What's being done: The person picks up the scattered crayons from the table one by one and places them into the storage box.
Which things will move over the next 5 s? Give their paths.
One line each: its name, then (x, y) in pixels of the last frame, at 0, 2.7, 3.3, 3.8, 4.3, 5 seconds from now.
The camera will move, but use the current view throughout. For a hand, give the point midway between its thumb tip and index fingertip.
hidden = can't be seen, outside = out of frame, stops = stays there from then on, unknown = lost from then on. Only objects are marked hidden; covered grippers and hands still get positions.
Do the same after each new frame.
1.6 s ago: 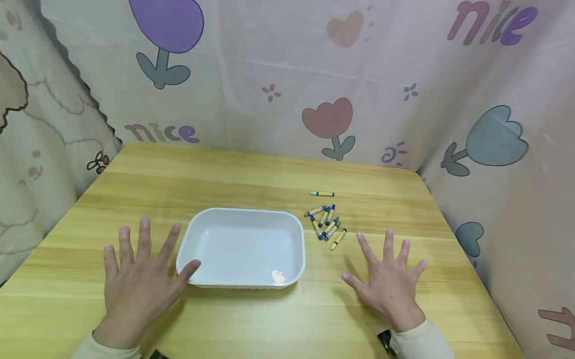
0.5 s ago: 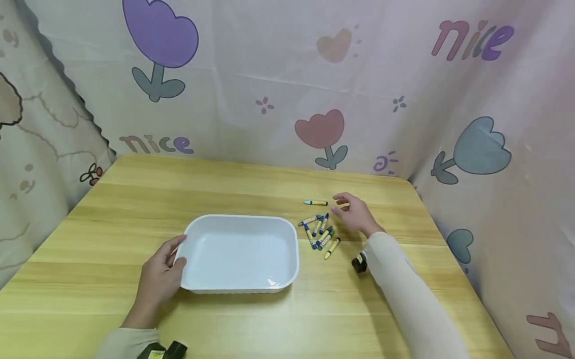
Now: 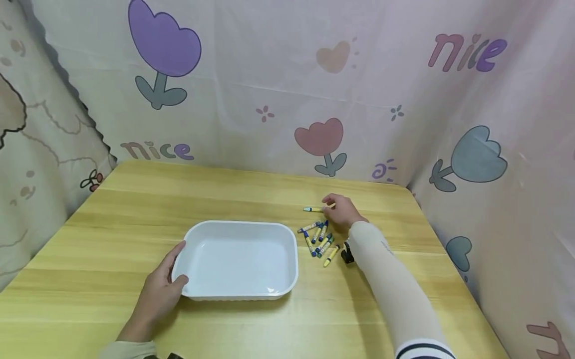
light teal crayon with yellow wrapper: (315, 209) hidden (300, 216) (286, 218) (274, 226) (261, 236)

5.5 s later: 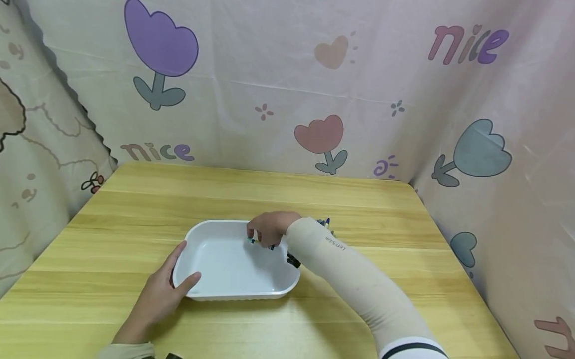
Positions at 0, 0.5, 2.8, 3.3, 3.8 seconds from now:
light teal crayon with yellow wrapper: (257, 248) (253, 262) stops
dark gray-green crayon with yellow wrapper: hidden hidden hidden (307, 215) (294, 208)

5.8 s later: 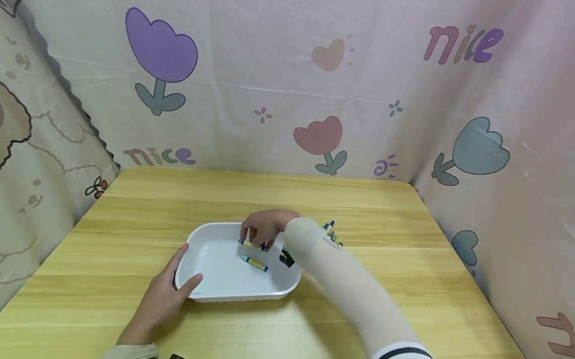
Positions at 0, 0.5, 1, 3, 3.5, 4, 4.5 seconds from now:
dark gray-green crayon with yellow wrapper: (252, 244) (257, 252) (258, 259) stops

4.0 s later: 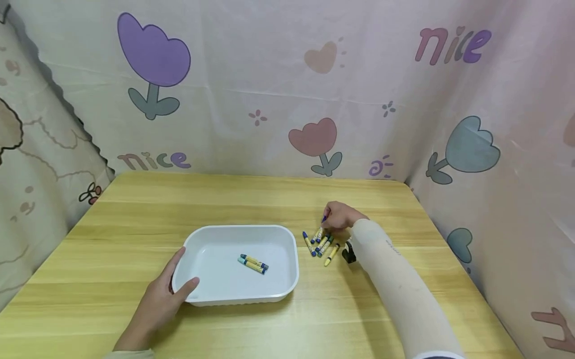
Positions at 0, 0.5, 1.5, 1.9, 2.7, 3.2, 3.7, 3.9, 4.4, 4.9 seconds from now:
dark blue crayon with yellow wrapper: (323, 227) (322, 222) (313, 220) (308, 219) (289, 228) (275, 236) (265, 245) (264, 249) (265, 255) (264, 261)
right hand: (319, 224) (314, 218) (300, 212) (295, 212) (273, 224) (257, 234) (245, 245) (245, 250) stops

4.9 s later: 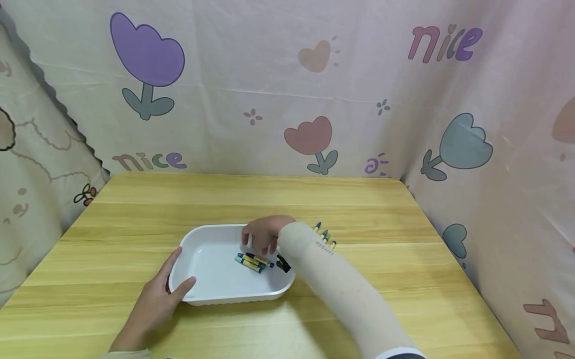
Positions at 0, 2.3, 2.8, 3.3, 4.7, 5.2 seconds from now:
blue crayon with yellow wrapper: hidden (305, 241) hidden hidden (283, 227) (270, 235)
right hand: (243, 252) (291, 238) unknown

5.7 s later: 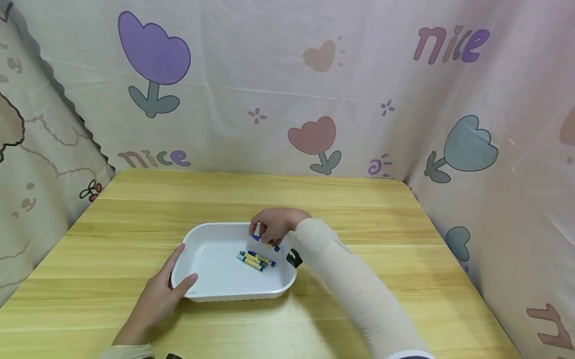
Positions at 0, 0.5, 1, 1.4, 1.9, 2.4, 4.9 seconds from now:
blue crayon with yellow wrapper: (266, 242) (261, 249) (261, 250) stops
right hand: (248, 242) (244, 250) (245, 250) (245, 251) (241, 240) (260, 220) (309, 222)

